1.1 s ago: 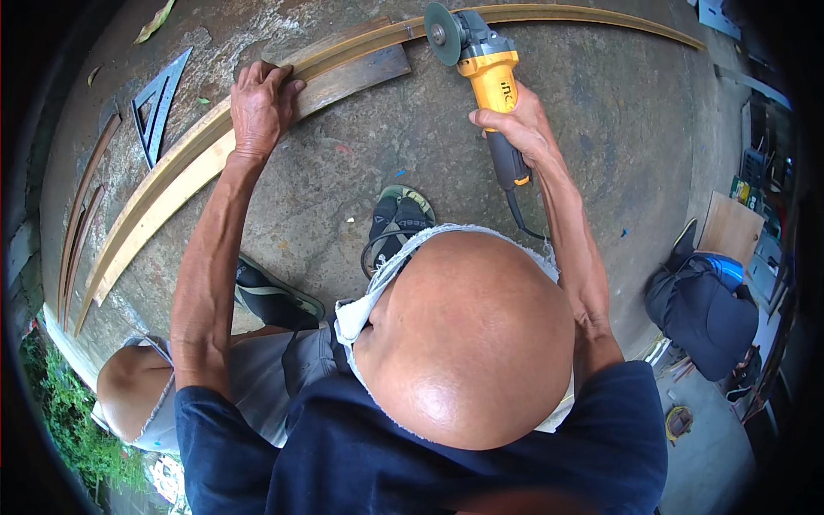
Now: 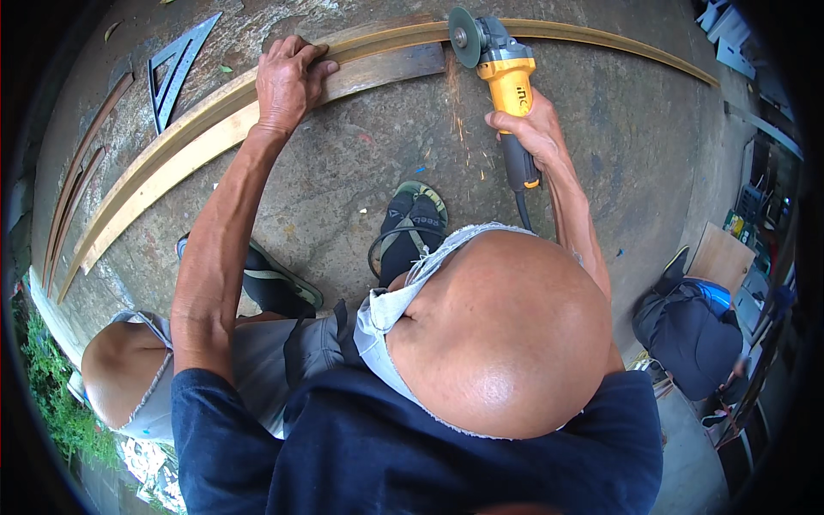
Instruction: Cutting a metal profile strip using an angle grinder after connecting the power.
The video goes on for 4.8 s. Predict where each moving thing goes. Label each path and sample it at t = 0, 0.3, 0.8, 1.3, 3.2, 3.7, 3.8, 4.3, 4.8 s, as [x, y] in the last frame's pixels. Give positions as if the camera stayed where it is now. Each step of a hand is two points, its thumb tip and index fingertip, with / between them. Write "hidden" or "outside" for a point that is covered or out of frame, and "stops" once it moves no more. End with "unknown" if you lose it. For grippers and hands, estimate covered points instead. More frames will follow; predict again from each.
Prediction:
yellow and black angle grinder: [509, 88] [509, 87] [509, 87] [510, 88] [512, 90] [512, 91] [509, 89] [549, 100] [565, 110]
right hand: [491, 119]/[503, 101] [491, 119]/[503, 98] [489, 117]/[504, 100] [490, 119]/[504, 101] [491, 120]/[504, 104] [494, 120]/[506, 103] [492, 120]/[504, 103] [522, 123]/[535, 106] [541, 128]/[551, 114]

